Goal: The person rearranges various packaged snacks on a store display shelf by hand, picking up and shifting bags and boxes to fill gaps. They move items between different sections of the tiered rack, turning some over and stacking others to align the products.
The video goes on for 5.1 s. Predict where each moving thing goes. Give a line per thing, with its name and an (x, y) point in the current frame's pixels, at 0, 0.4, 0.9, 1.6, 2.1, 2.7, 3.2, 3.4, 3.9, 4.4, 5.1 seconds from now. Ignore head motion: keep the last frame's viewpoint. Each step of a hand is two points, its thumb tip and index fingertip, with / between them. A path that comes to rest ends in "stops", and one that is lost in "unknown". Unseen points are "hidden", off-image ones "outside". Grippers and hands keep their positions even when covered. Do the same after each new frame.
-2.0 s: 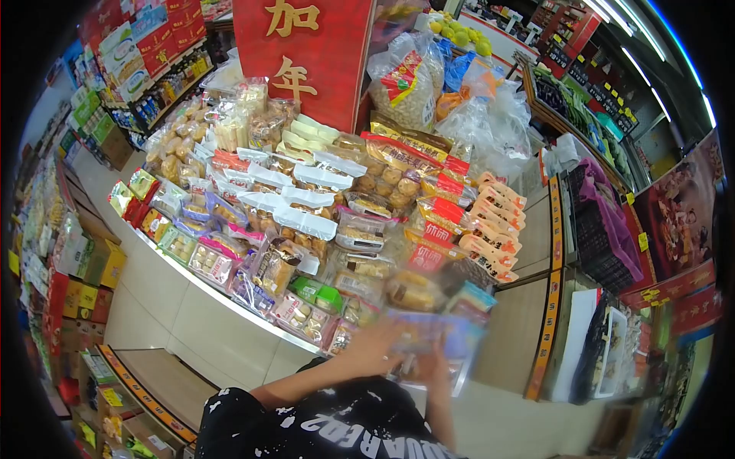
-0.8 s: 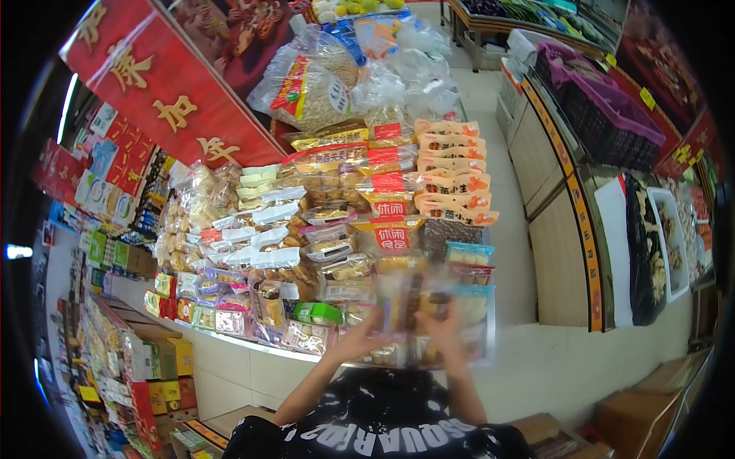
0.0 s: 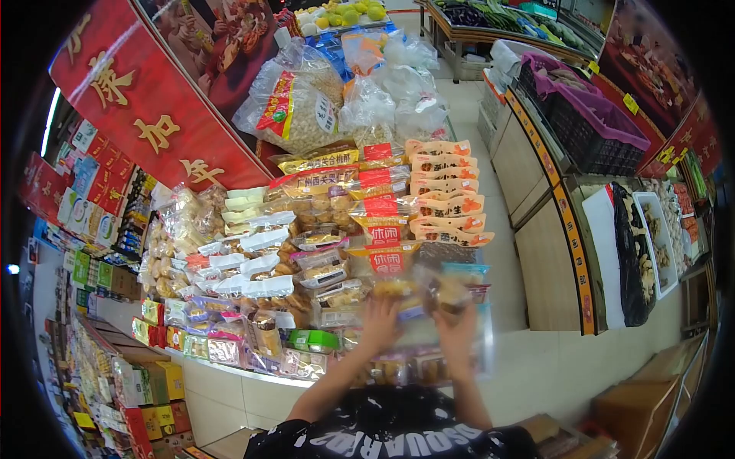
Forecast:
purple-topped clear bag of pastries: (416, 328) hidden hidden (392, 288) (397, 301) (397, 272) (394, 298) (396, 300) (358, 324) stops
pink-topped clear bag of pastries: hidden hidden hidden (413, 337) (405, 336) (396, 334) (398, 326) (392, 323) (392, 322) hidden hidden
clear cake pack with brown label: (446, 294) (413, 324) hidden hidden hidden hidden hidden hidden hidden hidden (346, 309)
left hand: (400, 323)/(395, 300) (384, 316)/(388, 299) (388, 325)/(392, 309) (388, 310)/(387, 294) (384, 307)/(389, 302) (373, 335)/(368, 323) (370, 290)/(369, 288) (381, 292)/(377, 287) (342, 304)/(338, 288) (345, 319)/(344, 299) (394, 355)/(402, 343)
right hand: (438, 315)/(468, 294) (421, 339)/(431, 312) (406, 310)/(406, 297) (433, 341)/(431, 333) (416, 327)/(415, 325) (410, 305)/(411, 290) (423, 339)/(421, 327) (406, 331)/(404, 320) (402, 314)/(407, 297) (395, 345)/(398, 335) (395, 308)/(397, 297)

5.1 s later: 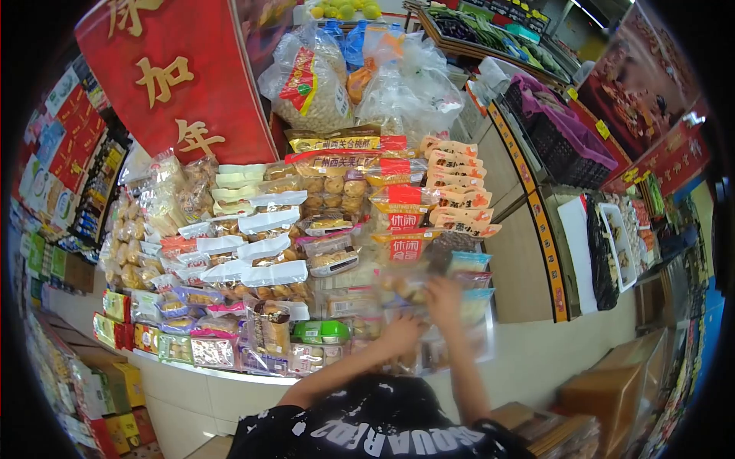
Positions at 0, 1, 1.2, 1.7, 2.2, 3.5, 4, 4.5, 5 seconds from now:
purple-topped clear bag of pastries: (409, 305) (409, 305) (409, 305) (422, 319) (438, 287) (472, 283) (448, 298) stops
clear cake pack with brown label: (405, 288) (424, 289) (432, 271) (431, 273) (402, 314) (425, 296) (385, 293) (439, 318) (419, 290)
left hand: (417, 340)/(425, 327) (407, 310)/(414, 296) (412, 310)/(423, 287) (395, 324)/(407, 312) (390, 284)/(396, 268) (411, 306)/(406, 289) (361, 307)/(360, 292) (403, 322)/(414, 307) (388, 298)/(381, 290)
right hand: (428, 290)/(429, 280) (428, 330)/(427, 325) (456, 334)/(457, 328) (436, 283)/(437, 275) (418, 317)/(415, 311) (461, 292)/(478, 275) (415, 331)/(419, 316) (479, 332)/(480, 319) (422, 314)/(422, 307)

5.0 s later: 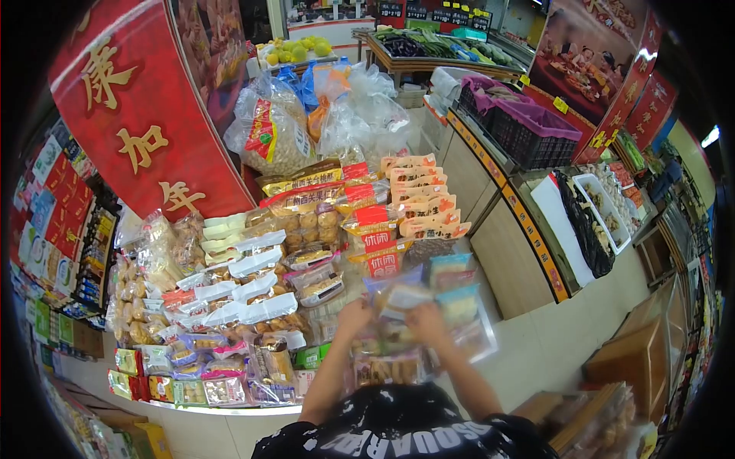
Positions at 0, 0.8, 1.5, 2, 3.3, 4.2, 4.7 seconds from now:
purple-topped clear bag of pastries: (392, 283) (430, 277) hidden hidden hidden hidden hidden
pink-topped clear bag of pastries: hidden hidden (400, 291) (411, 312) (402, 338) (413, 313) (406, 300)
clear cake pack with brown label: (403, 299) hidden hidden hidden (411, 293) (415, 279) (416, 286)
left hand: (375, 313)/(368, 307) (396, 310)/(392, 299) (380, 287)/(377, 282) (396, 309)/(388, 297) (386, 295)/(384, 285) (395, 279)/(388, 279) (380, 314)/(379, 305)
right hand: (410, 321)/(409, 315) (439, 299)/(450, 282) (411, 319)/(415, 292) (425, 326)/(436, 302) (421, 351)/(422, 332) (418, 360)/(419, 341) (433, 314)/(446, 297)

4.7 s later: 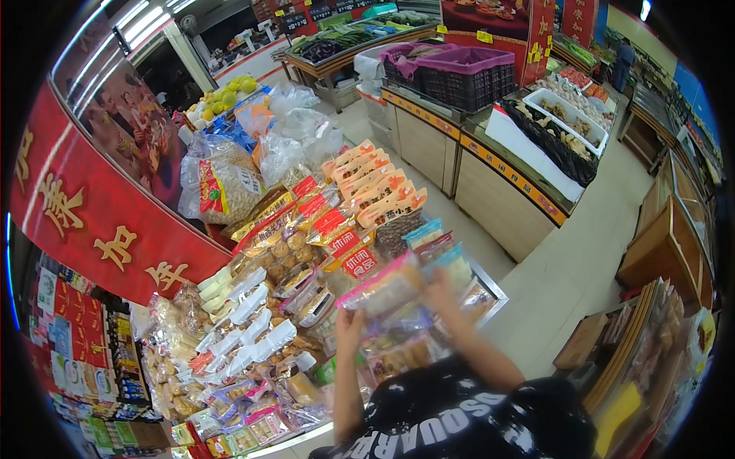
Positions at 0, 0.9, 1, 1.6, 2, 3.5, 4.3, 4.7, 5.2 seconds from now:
purple-topped clear bag of pastries: hidden hidden hidden hidden (373, 327) (304, 351) (369, 319) (396, 304) (392, 296)
pink-topped clear bag of pastries: (381, 288) (410, 317) (407, 319) (420, 307) hidden (364, 336) hidden hidden hidden
clear cake pack with brown label: (393, 270) (400, 281) (400, 281) (380, 289) (349, 291) (322, 308) (384, 274) (385, 273) (377, 276)
left hand: (361, 310)/(359, 302) (394, 306)/(385, 304) (390, 303)/(381, 303) (368, 313)/(369, 322) (342, 318)/(344, 326) (322, 343)/(324, 347) (397, 296)/(395, 297) (388, 306)/(385, 303) (393, 316)/(381, 305)
right hand: (417, 291)/(425, 270) (420, 314)/(426, 287) (416, 317)/(418, 288) (426, 300)/(426, 287) (409, 329)/(408, 304) (381, 315)/(373, 290) (411, 320)/(419, 275) (412, 315)/(422, 271) (394, 312)/(406, 278)

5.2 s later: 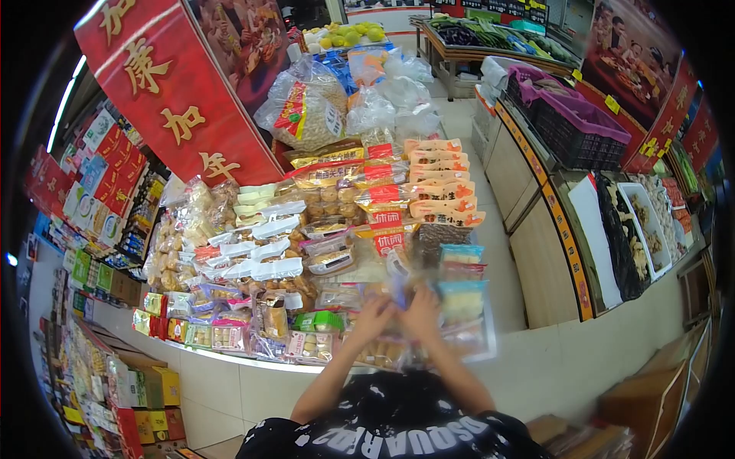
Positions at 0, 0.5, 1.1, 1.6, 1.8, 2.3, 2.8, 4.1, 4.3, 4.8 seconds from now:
purple-topped clear bag of pastries: (400, 291) (375, 294) (381, 273) (381, 274) (377, 271) (382, 282) (321, 318) (310, 324) (307, 317) (299, 300)
pink-topped clear bag of pastries: hidden hidden hidden hidden hidden hidden hidden (336, 322) (322, 327) (300, 338)
clear cake pack with brown label: (397, 266) (394, 269) (372, 311) (353, 309) (347, 310) (341, 319) hidden hidden hidden hidden
left hand: (390, 308)/(386, 293) (370, 308)/(375, 304) (327, 303)/(332, 299) (327, 302)/(333, 299) (327, 309)/(330, 301) (325, 316)/(327, 306) (306, 311)/(329, 307) (303, 309)/(332, 309) (302, 311)/(330, 310) (289, 328)/(311, 322)
right hand: (393, 306)/(421, 283) (399, 299)/(406, 299) (408, 284)/(409, 291) (416, 278)/(413, 275) (408, 276)/(401, 285) (386, 285)/(401, 267) (338, 354)/(312, 325) (330, 313)/(352, 287) (316, 325)/(334, 292) (304, 342)/(315, 308)

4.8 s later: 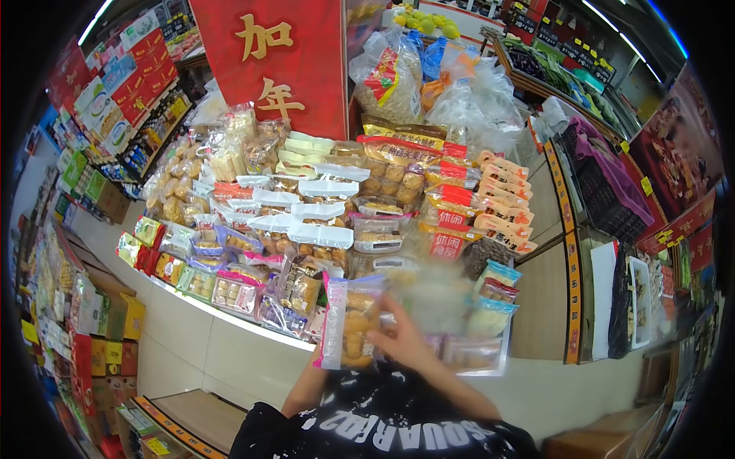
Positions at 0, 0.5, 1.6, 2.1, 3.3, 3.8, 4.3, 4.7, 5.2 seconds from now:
purple-topped clear bag of pastries: (366, 282) (346, 289) hidden hidden hidden (441, 304) (451, 312) (445, 304) (443, 307)
pink-topped clear bag of pastries: (353, 324) (338, 329) (341, 319) (408, 299) (455, 286) (438, 288) (446, 296) (444, 285) (452, 290)
clear cake pack with dark label: (388, 265) (387, 265) (378, 310) (439, 287) (472, 264) (452, 263) (446, 278) (464, 266) (464, 266)
left hand: (342, 311)/(368, 309) (333, 290)/(348, 283) (351, 307)/(357, 295) (393, 286)/(377, 281) (454, 285)/(433, 293) (433, 300)/(422, 308) (443, 311)/(426, 296) (433, 273)/(413, 260) (432, 278)/(423, 265)
right hand: (369, 333)/(384, 297) (400, 281)/(404, 260) (401, 324)/(392, 313) (461, 297)/(450, 293) (476, 259)/(472, 246) (457, 285)/(455, 250) (452, 281)/(457, 259) (449, 287)/(467, 265) (443, 320)/(464, 306)

